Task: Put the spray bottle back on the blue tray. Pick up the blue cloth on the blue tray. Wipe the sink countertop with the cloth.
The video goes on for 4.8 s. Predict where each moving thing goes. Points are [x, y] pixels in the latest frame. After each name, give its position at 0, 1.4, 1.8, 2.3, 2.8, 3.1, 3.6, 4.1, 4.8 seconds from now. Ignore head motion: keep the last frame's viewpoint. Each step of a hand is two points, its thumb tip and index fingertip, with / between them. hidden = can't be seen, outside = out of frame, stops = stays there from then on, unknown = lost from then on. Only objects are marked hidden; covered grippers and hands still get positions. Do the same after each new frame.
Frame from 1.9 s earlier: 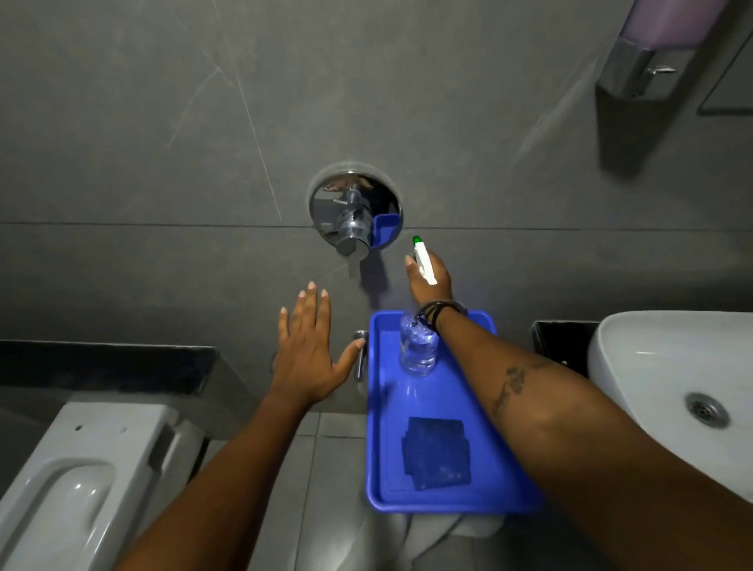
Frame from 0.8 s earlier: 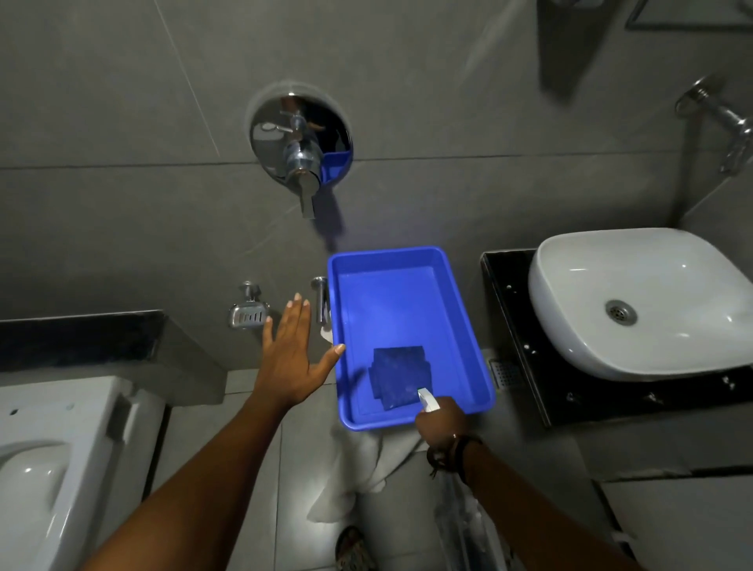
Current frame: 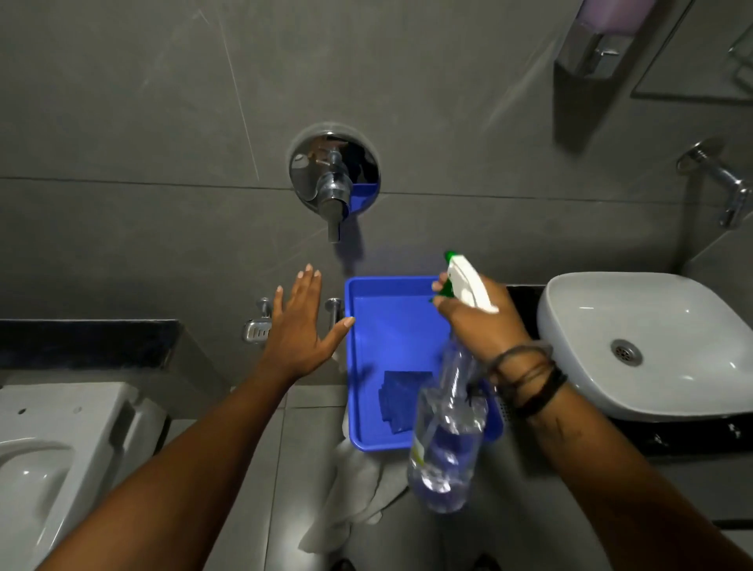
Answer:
clear spray bottle with white and green trigger: [453, 403] [393, 287] stops
folded blue cloth: [402, 400] [408, 392] [419, 389] [493, 403] [550, 384] [570, 427] [580, 437] [548, 382] [521, 289]
left hand: [349, 314]/[318, 270] [401, 393]/[383, 399] [413, 380]/[414, 385] [488, 395]/[489, 394] [554, 417]/[551, 399] [596, 492]/[569, 428] [600, 507]/[585, 443] [562, 438]/[551, 380] [534, 335]/[526, 292]
right hand: [435, 291]/[431, 275] [416, 393]/[435, 396] [431, 387]/[437, 393] [518, 384]/[517, 396] [691, 369]/[682, 378] [690, 352]/[673, 364] [620, 381]/[611, 367] [616, 379]/[614, 365] [604, 383]/[616, 368]

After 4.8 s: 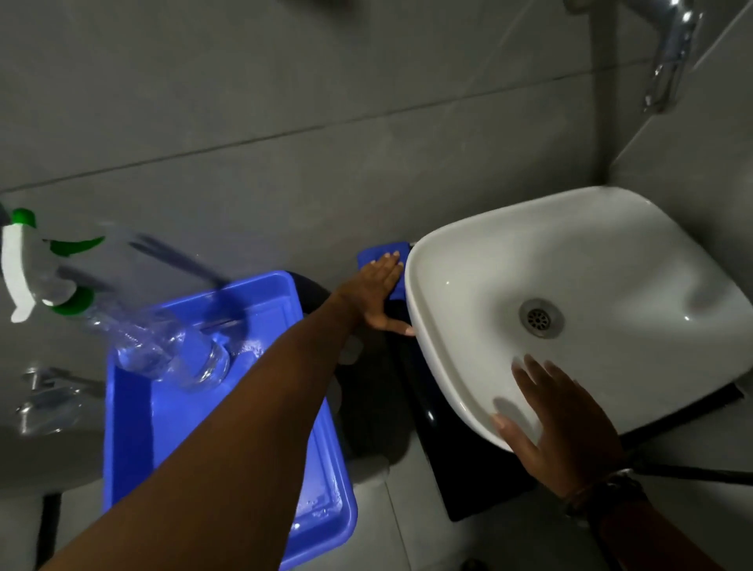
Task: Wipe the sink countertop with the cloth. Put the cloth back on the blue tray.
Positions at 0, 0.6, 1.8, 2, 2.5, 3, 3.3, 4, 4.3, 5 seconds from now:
folded blue cloth: [385, 266] [416, 399] [503, 499] [510, 494] [722, 388] [596, 454] [663, 421] [653, 435] [521, 483] [318, 532]
left hand: [411, 332]/[400, 263] [498, 505]/[445, 402] [474, 538]/[477, 457] [520, 492]/[500, 397] [550, 454]/[456, 352] [541, 447]/[457, 354] [530, 432]/[458, 352] [533, 433]/[452, 353] [529, 442]/[461, 375] [267, 504]/[284, 487]
right hand: [494, 418]/[517, 373] [504, 415]/[519, 368] outside/[477, 498] [475, 554]/[495, 485] [669, 396]/[695, 371] [544, 489]/[563, 437] [622, 446]/[644, 406] [584, 445]/[617, 412] [442, 560]/[486, 463] [339, 511]/[309, 491]

